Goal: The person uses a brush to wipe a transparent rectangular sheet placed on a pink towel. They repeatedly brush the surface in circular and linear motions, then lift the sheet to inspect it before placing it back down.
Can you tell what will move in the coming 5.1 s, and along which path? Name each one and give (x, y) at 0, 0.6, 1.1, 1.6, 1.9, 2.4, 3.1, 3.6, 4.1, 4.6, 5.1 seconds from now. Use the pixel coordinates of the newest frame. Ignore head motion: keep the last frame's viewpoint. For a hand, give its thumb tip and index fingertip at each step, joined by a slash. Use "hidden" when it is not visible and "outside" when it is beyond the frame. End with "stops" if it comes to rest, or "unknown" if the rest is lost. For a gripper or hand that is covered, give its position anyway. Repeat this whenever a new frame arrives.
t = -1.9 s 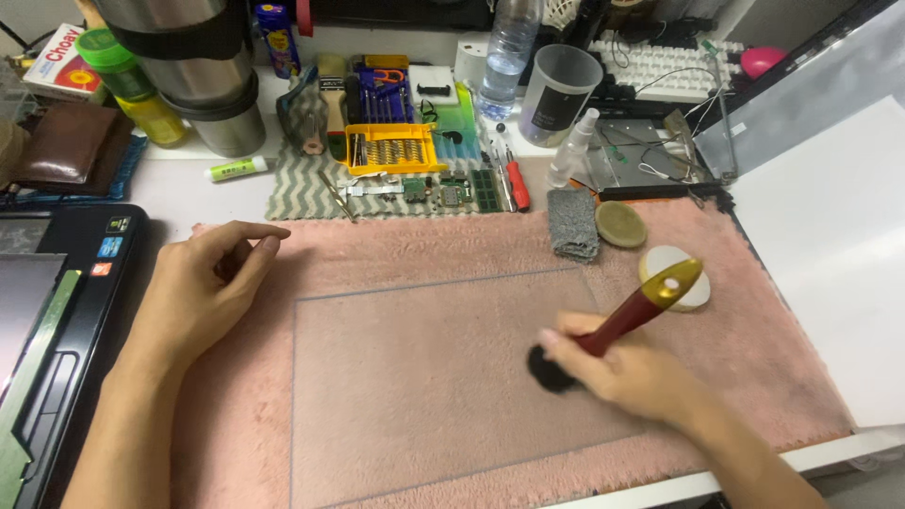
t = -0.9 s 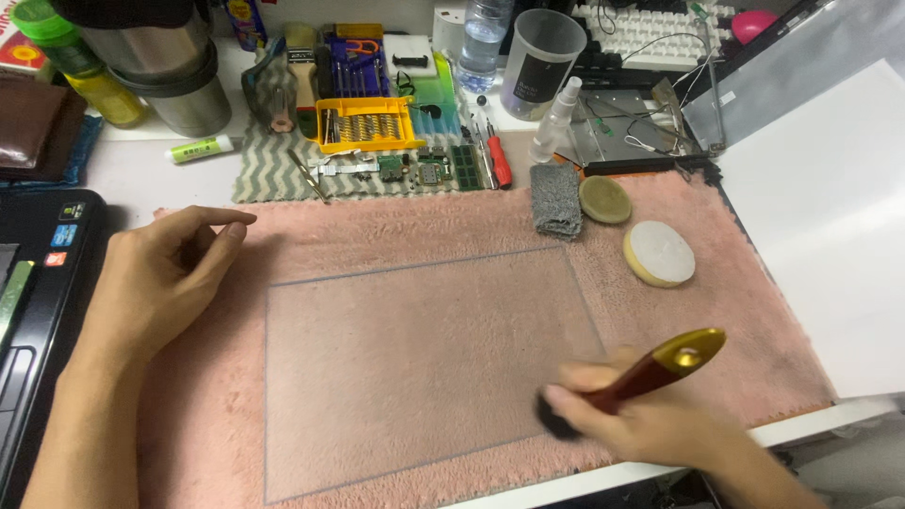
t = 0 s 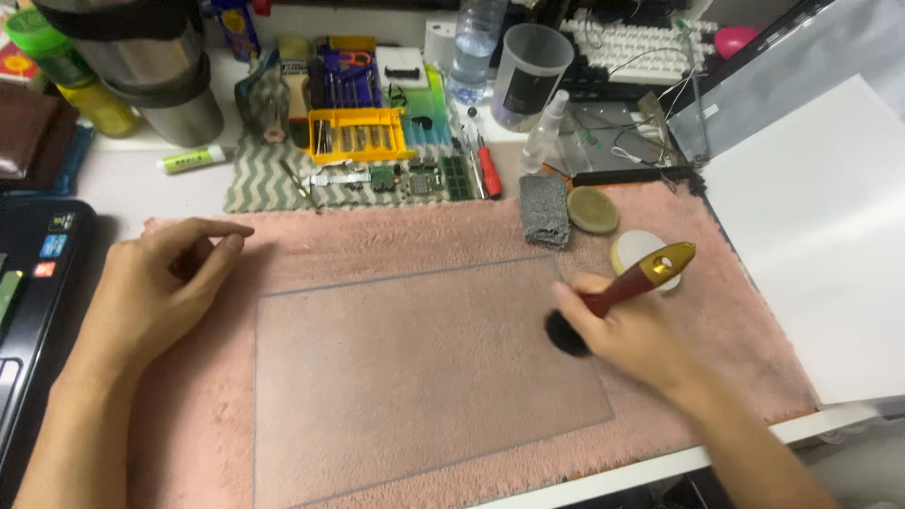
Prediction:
red and gold brush with black bristles: (619, 293) (606, 269) (581, 235) (610, 216) (382, 240) (567, 237) (324, 275) (591, 258) (458, 277) (568, 308) (445, 352)
left hand: (235, 245)/(245, 237) (227, 243)/(238, 231) (216, 235)/(234, 234) (241, 246)/(247, 238) (229, 247)/(236, 230) (259, 273)/(253, 258) (272, 283)/(261, 256) (274, 293)/(259, 263) (285, 291)/(265, 262) (280, 296)/(264, 272) (275, 301)/(251, 279)
right hand: (558, 290)/(590, 324) (555, 280)/(589, 312) (532, 235)/(551, 269) (537, 240)/(517, 236) (323, 284)/(326, 269) (521, 255)/(518, 245) (270, 318)/(270, 304) (545, 285)/(544, 276) (395, 315)/(396, 290) (515, 330)/(516, 321) (371, 391)/(375, 379)

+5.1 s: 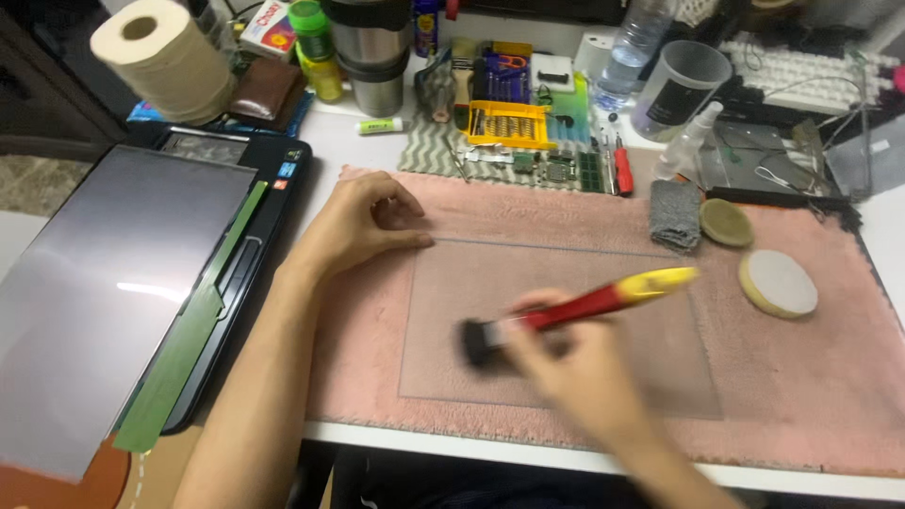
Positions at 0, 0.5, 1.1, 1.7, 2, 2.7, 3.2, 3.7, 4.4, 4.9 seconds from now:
red and gold brush with black bristles: (573, 310) (802, 373) (569, 224) (468, 181) (462, 185) (466, 196) (460, 218) (458, 260) (459, 296) (482, 356)
left hand: (433, 243)/(419, 222) (435, 247)/(424, 223) (424, 206)/(414, 207) (412, 207)/(412, 208) (411, 211)/(411, 210) (413, 207)/(411, 209) (416, 208)/(412, 208) (417, 209)/(413, 208) (413, 206)/(415, 205) (409, 207)/(412, 206)
right hand: (504, 326)/(506, 320) (717, 376)/(718, 373) (510, 253)/(516, 254) (433, 223)/(431, 214) (430, 223)/(430, 217) (430, 246)/(425, 243) (437, 265)/(438, 259) (422, 312)/(418, 313) (430, 335)/(425, 326) (431, 389)/(414, 383)

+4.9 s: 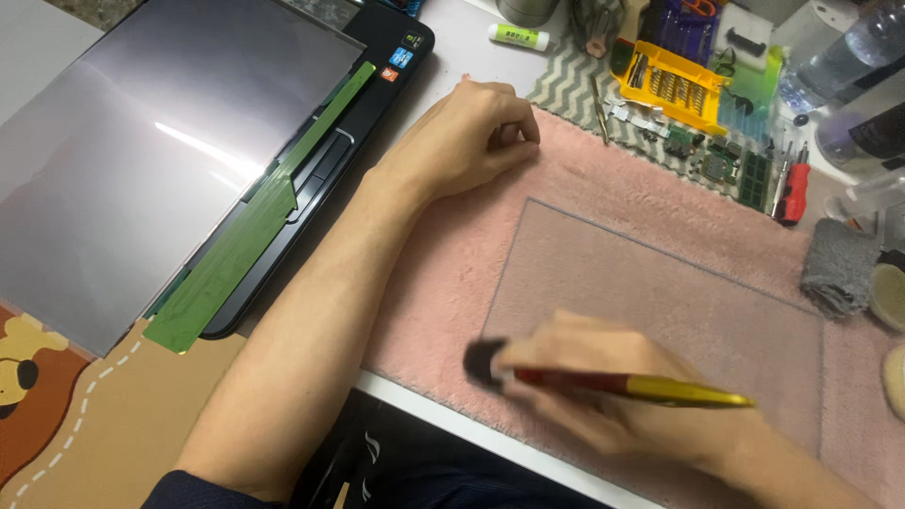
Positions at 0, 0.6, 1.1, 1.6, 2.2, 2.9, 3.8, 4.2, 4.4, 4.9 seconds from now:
red and gold brush with black bristles: (597, 382) (635, 345) (625, 324) (661, 269) (670, 204) (687, 178) (695, 203) (680, 235) (706, 219) (677, 280)
left hand: (524, 151)/(529, 152) (524, 150)/(529, 151) (523, 151)/(530, 152) (527, 150)/(530, 153) (550, 208)/(533, 184) (550, 217)/(537, 182) (562, 169)/(543, 166) (544, 136)/(556, 137) (537, 136)/(552, 136) (515, 140)/(549, 141)
right hand: (518, 396)/(498, 380) (559, 350)/(538, 326) (573, 368)/(549, 351) (588, 292)/(572, 265) (610, 239)/(601, 217) (610, 212)/(597, 203) (635, 227)/(624, 223) (616, 261)/(593, 255) (644, 263)/(630, 272) (611, 306)/(577, 289)

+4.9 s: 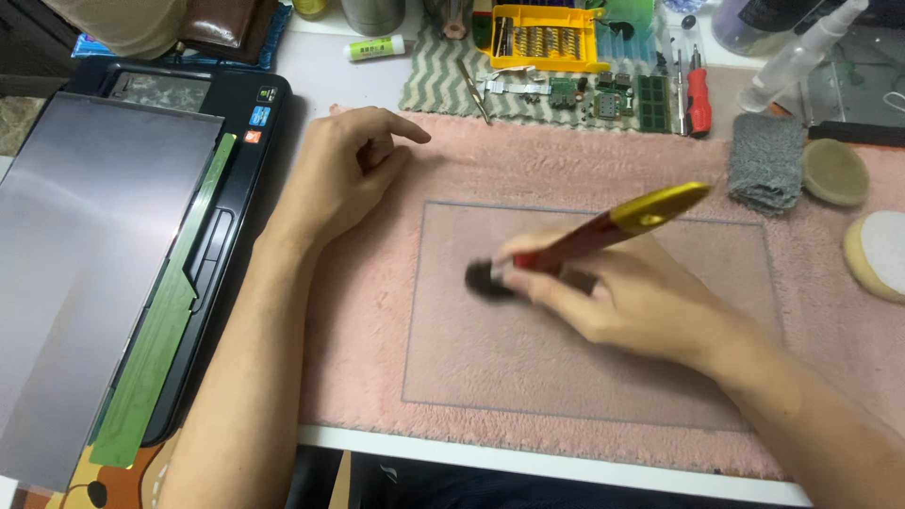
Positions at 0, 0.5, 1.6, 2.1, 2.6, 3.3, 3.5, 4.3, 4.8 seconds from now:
red and gold brush with black bristles: (580, 242) (596, 219) (592, 271) (585, 290) (572, 341) (576, 339) (566, 310) (602, 288) (614, 232)
left hand: (393, 154)/(423, 145) (396, 147)/(421, 137) (395, 135)/(416, 110) (385, 155)/(416, 126) (371, 158)/(423, 135) (408, 152)/(415, 147) stops
right hand: (521, 290)/(493, 280) (541, 268)/(535, 258) (522, 319)/(496, 302) (539, 345)/(528, 344) (504, 368)/(492, 343) (532, 374)/(529, 377) (555, 350)/(572, 360) (539, 335)/(516, 317) (555, 281)/(540, 265)

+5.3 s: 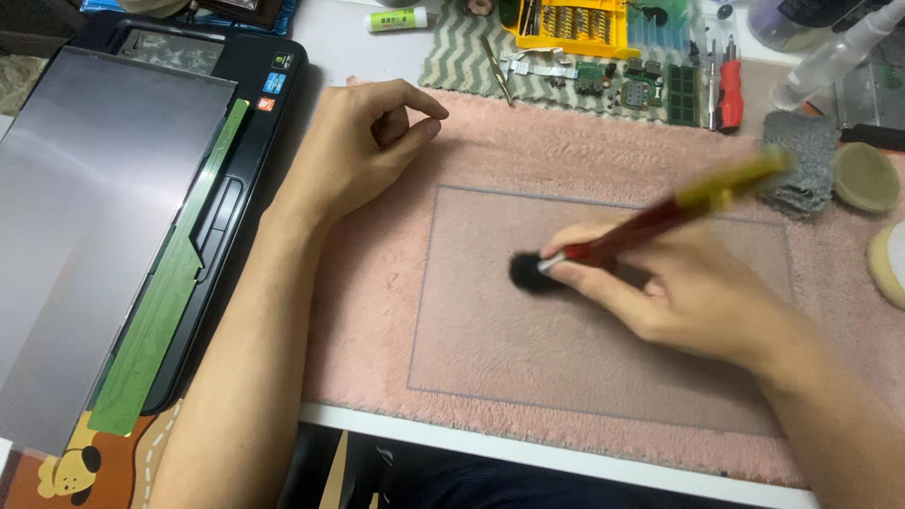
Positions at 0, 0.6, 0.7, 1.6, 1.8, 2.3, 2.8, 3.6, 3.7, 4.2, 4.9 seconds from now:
red and gold brush with black bristles: (641, 226) (643, 203) (661, 166) (665, 144) (668, 156) (689, 121) (672, 144) (708, 179) (694, 195) (687, 216) (716, 253)
left hand: (430, 126)/(437, 126) (431, 125)/(440, 125) (429, 124)/(438, 125) (432, 125)/(441, 125) (435, 125)/(442, 127) (432, 125)/(441, 127) (431, 124)/(438, 126) (433, 123)/(442, 123) (431, 122)/(440, 123) (431, 125)/(440, 124) (468, 196)/(460, 151)
right hand: (569, 282)/(541, 269) (563, 236)/(541, 235) (573, 224)/(557, 226) (581, 203)/(572, 206) (578, 196)/(563, 181) (621, 175)/(622, 186) (616, 211)/(619, 225) (628, 220)/(621, 218) (624, 250)/(612, 244) (628, 247)/(616, 234) (627, 283)/(615, 271)

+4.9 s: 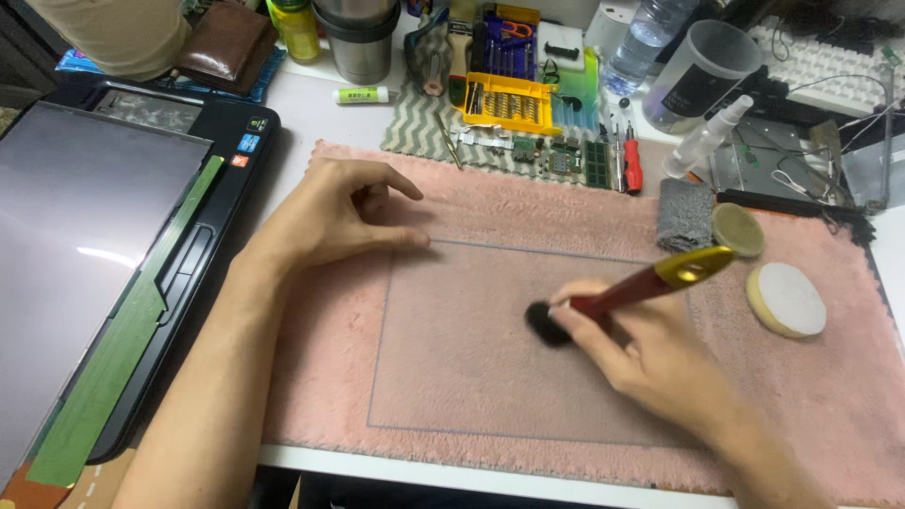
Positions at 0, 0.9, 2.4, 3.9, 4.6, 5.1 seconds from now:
red and gold brush with black bristles: (628, 291) (628, 302) (636, 401) (667, 340) (663, 326) (688, 262)
left hand: (426, 246)/(419, 207) (427, 232)/(422, 206) (380, 166)/(375, 175) (378, 148)/(388, 161) (371, 144)/(373, 163) (377, 146)/(379, 163)
right hand: (562, 318)/(553, 309) (576, 332)/(568, 320) (575, 419)/(557, 409) (620, 377)/(596, 366) (614, 354)/(590, 344) (632, 290)/(615, 286)

